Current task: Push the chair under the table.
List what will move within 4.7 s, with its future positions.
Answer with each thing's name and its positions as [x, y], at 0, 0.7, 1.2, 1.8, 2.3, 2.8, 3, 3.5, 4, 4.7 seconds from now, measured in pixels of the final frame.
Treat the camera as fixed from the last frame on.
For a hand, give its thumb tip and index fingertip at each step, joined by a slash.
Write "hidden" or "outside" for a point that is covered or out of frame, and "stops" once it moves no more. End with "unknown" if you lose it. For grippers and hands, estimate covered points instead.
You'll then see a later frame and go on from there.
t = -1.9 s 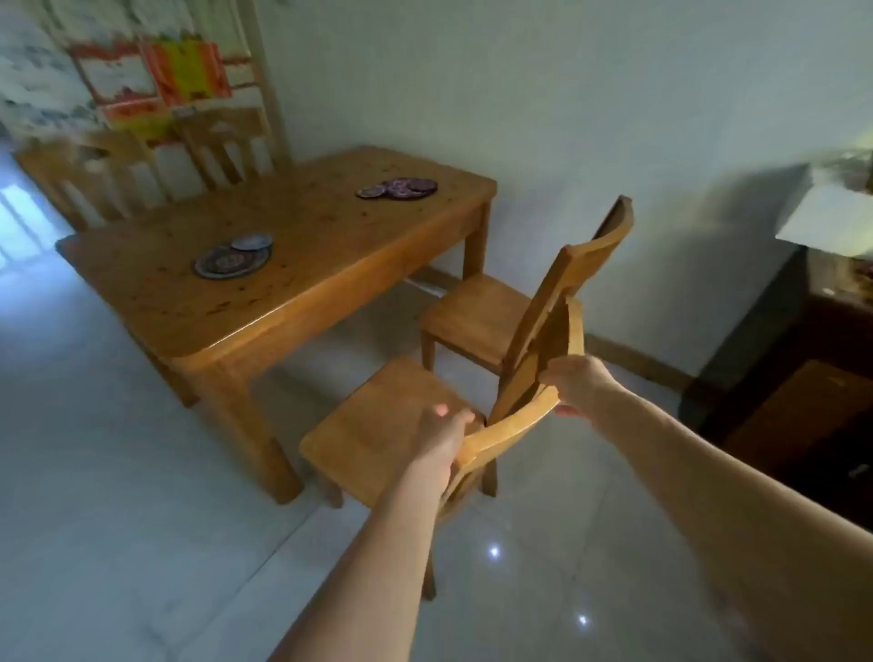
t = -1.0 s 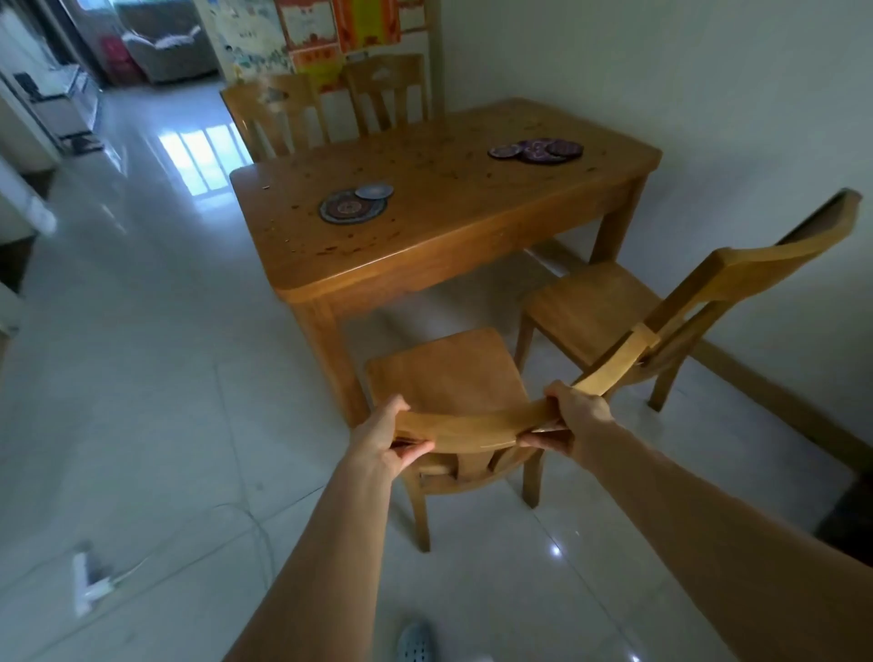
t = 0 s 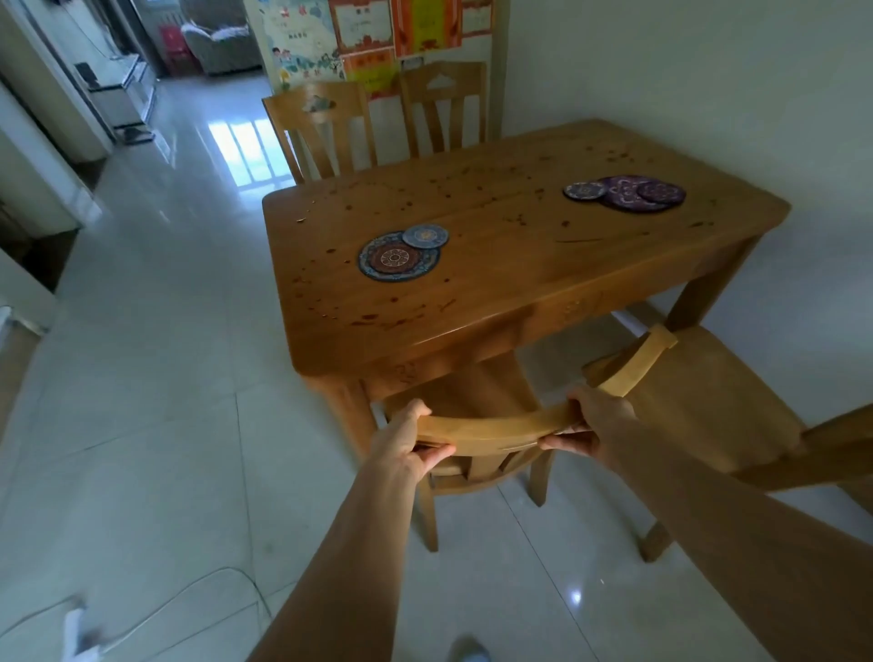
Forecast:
wooden dining chair: [484, 461] [456, 411] [463, 402] [455, 388] stops
wooden dining chair: [750, 430] [750, 430] [750, 430] [750, 430] [802, 438] [729, 449] [711, 452] [693, 421] [659, 367] [653, 326]
left hand: [440, 410]/[429, 416] [406, 345]/[394, 354] [424, 338]/[428, 366] [753, 349]/[745, 360] outside [865, 377]/[838, 400] [855, 376]/[814, 391] [785, 330]/[750, 349] [714, 263]/[691, 283] [689, 233]/[675, 252]
right hand: [564, 398]/[568, 405] [505, 332]/[515, 336] [502, 324]/[510, 340] [827, 345]/[817, 350] outside outside outside outside [813, 260]/[814, 274] [774, 231]/[773, 236]

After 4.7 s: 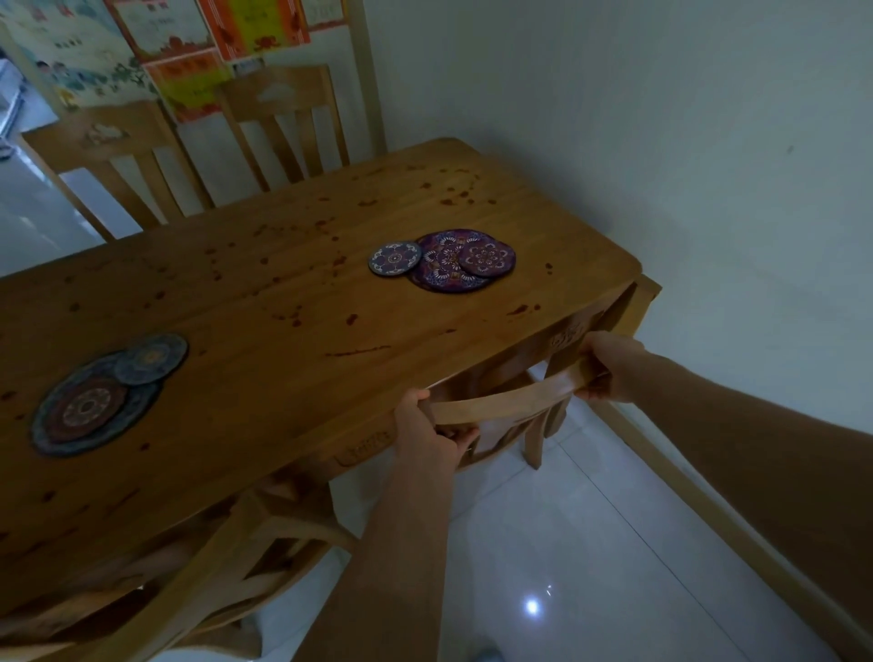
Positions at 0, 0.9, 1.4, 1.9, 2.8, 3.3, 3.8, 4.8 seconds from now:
wooden dining chair: [505, 416] [489, 425] stops
left hand: [440, 388]/[435, 406] [328, 394]/[327, 388] outside unknown
right hand: [579, 356]/[588, 352] [522, 372]/[532, 340] outside unknown

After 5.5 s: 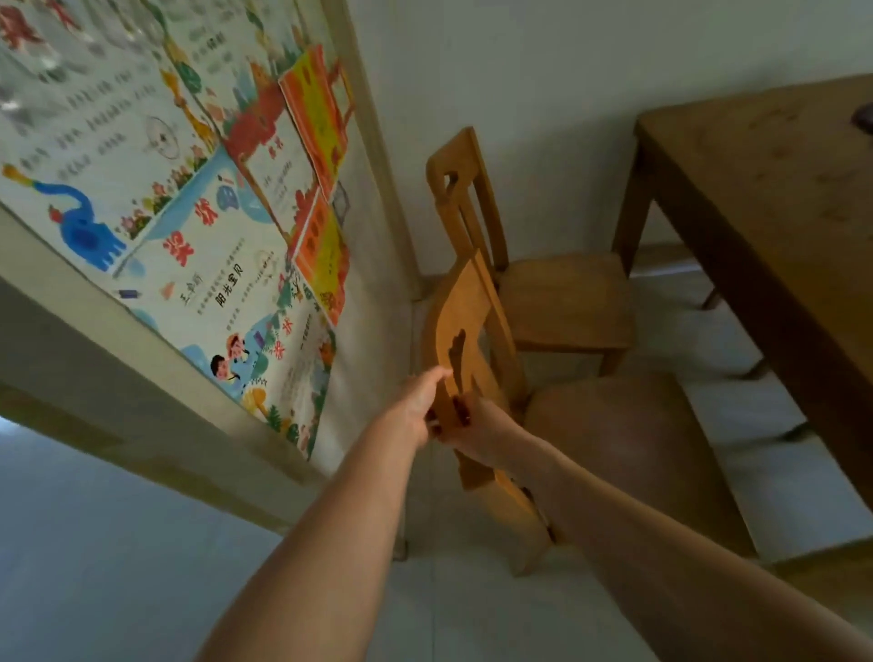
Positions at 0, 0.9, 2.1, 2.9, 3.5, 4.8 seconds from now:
wooden dining chair: [511, 423] [599, 409] [747, 387] [707, 252] stops
wooden dining chair: [505, 273] [505, 273] [505, 273] [505, 273] [505, 273] [488, 249]
left hand: [458, 370]/[461, 384] [595, 392]/[583, 400] [836, 357]/[787, 366] [770, 230]/[752, 237] [555, 137]/[558, 143] [460, 187]/[460, 205]
right hand: [434, 436]/[434, 426] [606, 454]/[586, 393] [854, 409]/[831, 372] [866, 234]/[857, 209] [611, 132]/[605, 119] [442, 217]/[446, 181]

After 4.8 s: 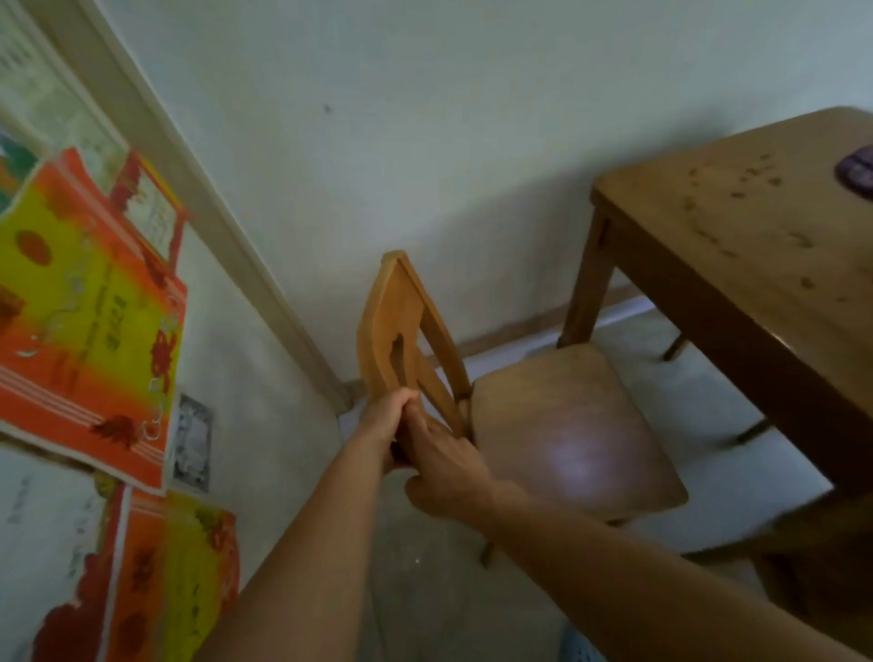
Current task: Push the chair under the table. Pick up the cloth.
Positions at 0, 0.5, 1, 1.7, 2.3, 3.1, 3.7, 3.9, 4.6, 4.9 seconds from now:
wooden dining chair: [457, 410] [516, 410] [563, 389] [612, 335] [622, 325] [648, 364] [648, 364] [648, 364] hidden hidden
left hand: [424, 391]/[425, 408] [541, 397]/[496, 392] [612, 370]/[553, 361] [698, 294]/[646, 297] [718, 273]/[653, 281] [782, 253]/[752, 259] outside unknown
right hand: [413, 475]/[402, 396] [566, 472]/[539, 395] [649, 427]/[640, 405] [721, 334]/[712, 316] [739, 328]/[729, 303] outside unknown

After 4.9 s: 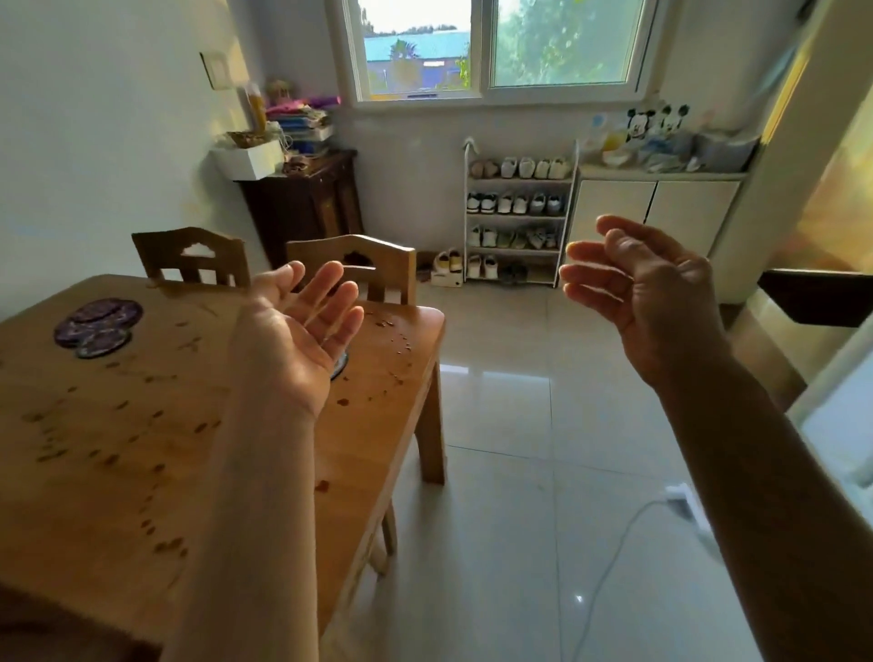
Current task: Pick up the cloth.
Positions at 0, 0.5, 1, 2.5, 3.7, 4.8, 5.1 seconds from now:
mauve cloth: [297, 165] [297, 165] [297, 165] [297, 165] [297, 165] [293, 149] [293, 132]
left hand: [291, 269]/[307, 264] [410, 188]/[418, 186] [424, 136]/[429, 135] [338, 110]/[341, 107] [295, 138]/[298, 137] [283, 147]/[284, 151] [287, 132]/[291, 139]
right hand: [617, 237]/[598, 221] [575, 174]/[564, 166] [519, 124]/[510, 121] [382, 100]/[377, 100] [309, 141]/[307, 142] [292, 130]/[293, 131] [285, 105]/[283, 107]

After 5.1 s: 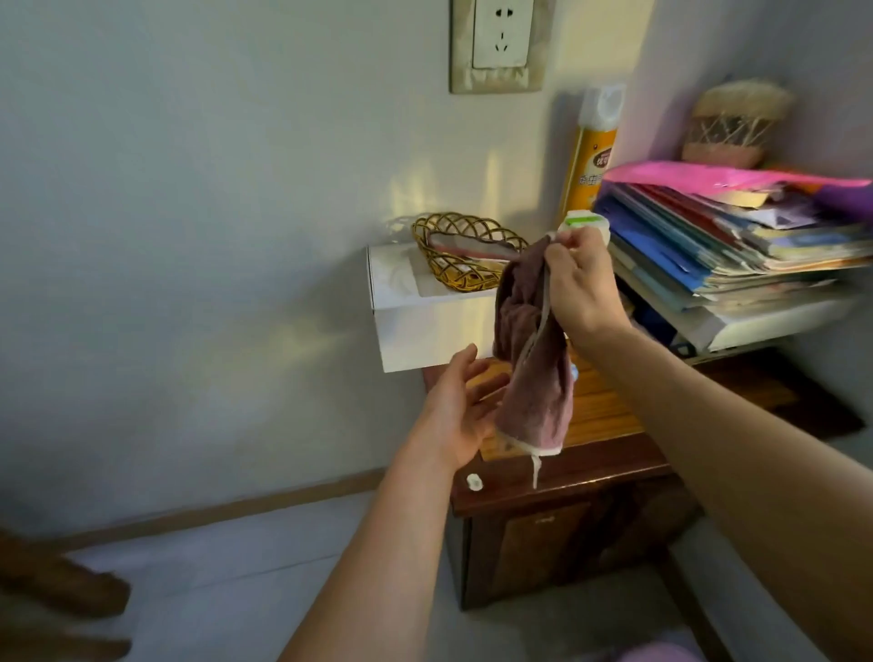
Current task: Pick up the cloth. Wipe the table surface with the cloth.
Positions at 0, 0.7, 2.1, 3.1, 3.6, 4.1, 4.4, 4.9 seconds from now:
mauve cloth: [533, 341] [351, 411] outside outside outside outside outside outside
left hand: [480, 348]/[499, 366] [335, 424]/[359, 417] unknown
right hand: [556, 243]/[548, 241] [383, 307]/[384, 312] outside outside outside outside outside outside

